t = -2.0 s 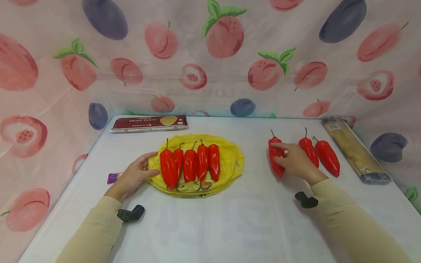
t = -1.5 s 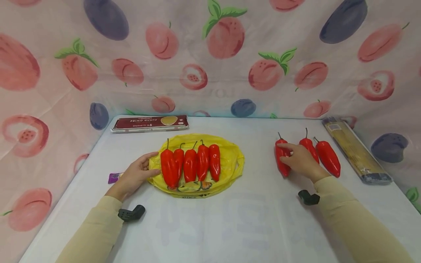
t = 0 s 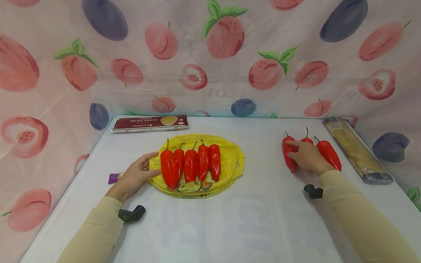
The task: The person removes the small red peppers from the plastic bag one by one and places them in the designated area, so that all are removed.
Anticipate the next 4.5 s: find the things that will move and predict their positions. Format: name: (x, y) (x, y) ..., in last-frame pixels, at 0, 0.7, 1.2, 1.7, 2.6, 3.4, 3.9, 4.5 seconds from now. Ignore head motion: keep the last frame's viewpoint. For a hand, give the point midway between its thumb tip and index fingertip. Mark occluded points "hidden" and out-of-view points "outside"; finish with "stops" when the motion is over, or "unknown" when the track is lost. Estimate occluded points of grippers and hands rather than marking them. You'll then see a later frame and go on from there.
right hand: (288, 149) (287, 149) (288, 149) (289, 150) (292, 149) (289, 150) (290, 146) (259, 141)

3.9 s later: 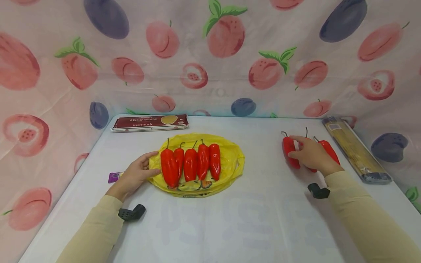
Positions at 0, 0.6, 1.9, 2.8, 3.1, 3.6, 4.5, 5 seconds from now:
right hand: (290, 146) (259, 141) (184, 159) (166, 164) (165, 166) (163, 170) (163, 173) (165, 169)

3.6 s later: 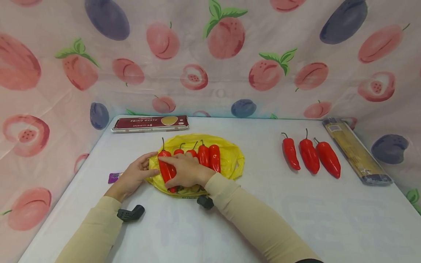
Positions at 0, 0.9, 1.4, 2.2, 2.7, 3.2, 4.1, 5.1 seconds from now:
large red pepper with stem: (167, 169) (165, 166) (168, 164) (197, 147) (223, 140) (246, 143) (268, 149) (269, 153)
right hand: (163, 171) (163, 173) (165, 170) (193, 153) (220, 144) (243, 145) (266, 149) (266, 154)

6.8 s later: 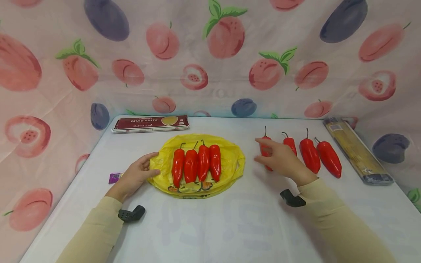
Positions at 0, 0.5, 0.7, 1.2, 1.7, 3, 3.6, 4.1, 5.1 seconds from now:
stemless red pepper: (215, 161) (215, 161) (215, 161) (215, 161) (216, 162) (217, 157) (231, 146) (263, 147) (316, 154)
right hand: (256, 149) (232, 156) (223, 157) (214, 159) (213, 159) (216, 155) (231, 145) (262, 144) (315, 152)

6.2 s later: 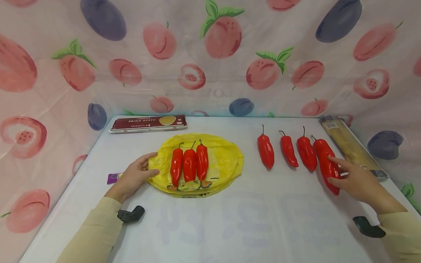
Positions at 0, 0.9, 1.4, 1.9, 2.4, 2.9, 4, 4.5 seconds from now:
right hand: (330, 171) (330, 176) (330, 176) (333, 175) (326, 168) (284, 160) (210, 158) (199, 162)

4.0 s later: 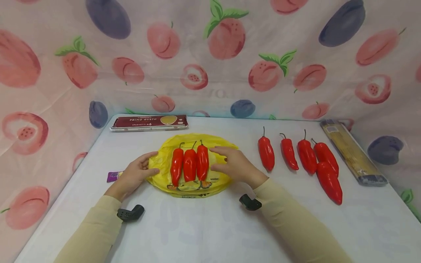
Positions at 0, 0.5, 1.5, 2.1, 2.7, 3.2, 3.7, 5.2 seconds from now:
red pepper with hooked stem: (203, 162) (203, 162) (206, 162) (205, 161) (207, 161) (207, 161) (213, 152) (292, 160)
right hand: (211, 159) (200, 163) (201, 163) (201, 162) (201, 162) (202, 162) (209, 154) (291, 161)

